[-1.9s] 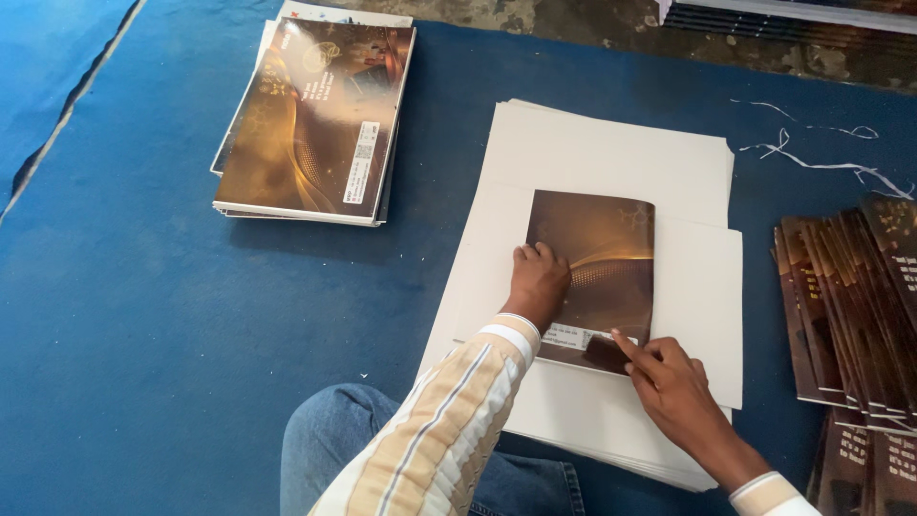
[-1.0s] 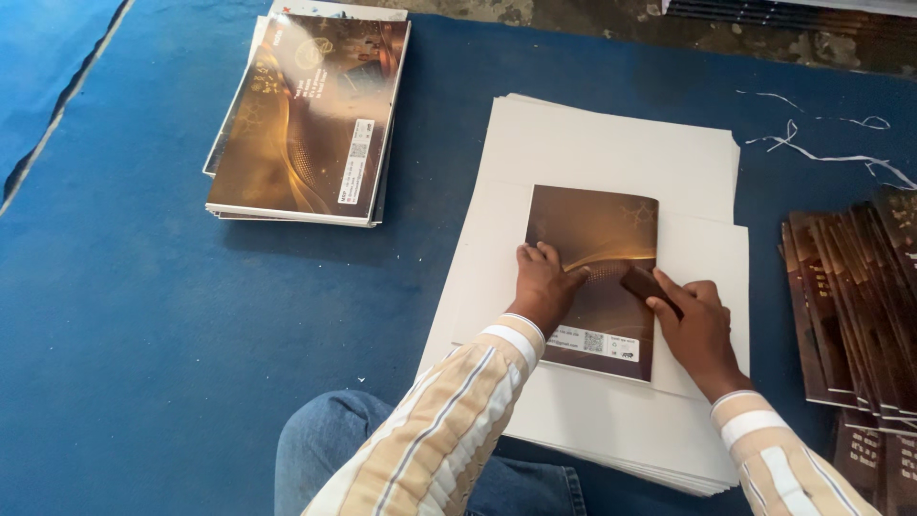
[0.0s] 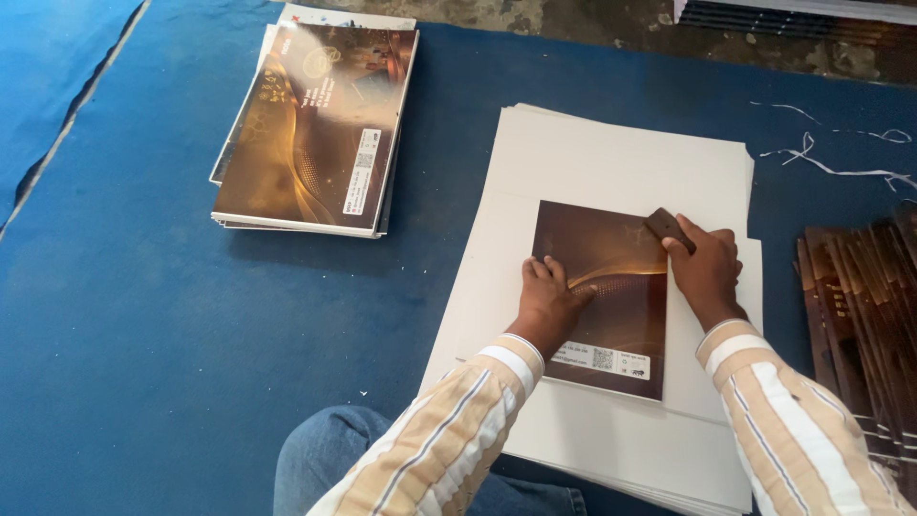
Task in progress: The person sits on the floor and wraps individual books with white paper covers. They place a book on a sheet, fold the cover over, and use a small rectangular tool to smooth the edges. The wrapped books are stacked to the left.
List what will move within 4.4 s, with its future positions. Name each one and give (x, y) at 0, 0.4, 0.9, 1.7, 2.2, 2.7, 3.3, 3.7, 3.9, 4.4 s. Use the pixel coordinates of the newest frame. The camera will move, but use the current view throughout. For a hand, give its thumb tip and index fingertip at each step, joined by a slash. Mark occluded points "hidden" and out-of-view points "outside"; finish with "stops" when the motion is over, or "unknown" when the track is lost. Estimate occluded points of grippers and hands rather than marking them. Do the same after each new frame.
brown and gold printed book cover: (600, 297) (600, 295) (598, 296) (602, 301) (603, 304) (604, 306) (599, 308) (598, 306) (601, 304) (752, 285)
dark rectangular wooden smoothing tool: (675, 236) (676, 221) (672, 247) (655, 336) (652, 376) (633, 430) (630, 455) stops
left hand: (577, 301)/(591, 286) (575, 300)/(591, 284) (579, 298)/(590, 285) (572, 299)/(591, 284) (570, 307)/(591, 288) (577, 302)/(590, 290) (550, 345)/(569, 272) (551, 311)/(537, 267) (523, 293)/(495, 273) (520, 293)/(486, 274)
right hand: (666, 241)/(678, 219) (666, 224)/(680, 206) (662, 253)/(675, 228) (647, 342)/(648, 312) (639, 384)/(636, 352) (622, 439)/(626, 393) (633, 376)/(665, 361) (618, 362)/(676, 341) (621, 362)/(664, 354) (800, 353)/(838, 322)

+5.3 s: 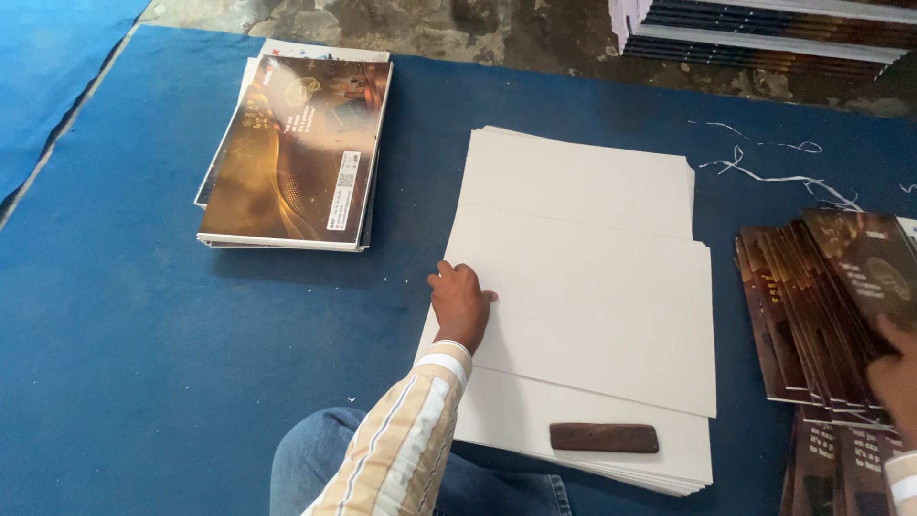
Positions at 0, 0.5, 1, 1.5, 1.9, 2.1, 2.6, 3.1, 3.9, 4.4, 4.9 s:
brown and gold printed book cover: (877, 284) (895, 291) (895, 291) (895, 291) (895, 291) (895, 291) (895, 291) (895, 291) (895, 291) hidden hidden
brown and gold cover sheet with white inside: (573, 315) (576, 311) (582, 307) (595, 294) (615, 307) (623, 305) (618, 306) (608, 299) (582, 290) (566, 298) (558, 299)
left hand: (493, 297)/(465, 284) (495, 295)/(465, 282) (493, 295)/(460, 277) (485, 272)/(461, 278) (501, 286)/(485, 287) (508, 289)/(492, 288) (514, 293)/(497, 280) (515, 296)/(498, 284) (486, 291)/(489, 278) (486, 287)/(487, 278) (500, 296)/(487, 280)
right hand: (851, 359)/(880, 333) (702, 349)/(744, 340) (691, 355)/(722, 353) (727, 342)/(735, 336) (737, 343)/(752, 331) (750, 337)/(769, 314) (726, 303)/(733, 290) (655, 303)/(637, 271) (595, 304)/(618, 258) (582, 307)/(606, 258) (561, 307)/(588, 260)

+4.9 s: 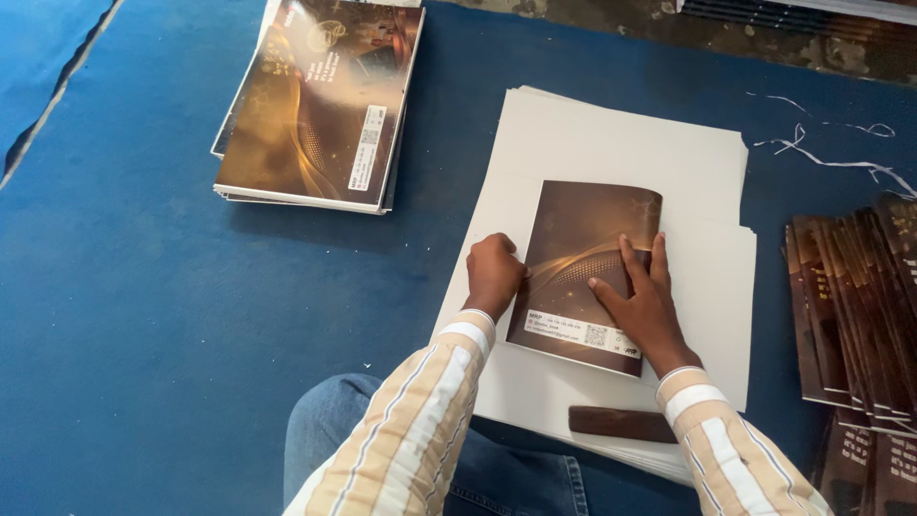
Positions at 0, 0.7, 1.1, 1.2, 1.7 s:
left hand: (525, 269)/(512, 252) (508, 262)/(511, 250) (528, 265)/(538, 248) (536, 264)/(538, 259) (538, 289)/(543, 267)

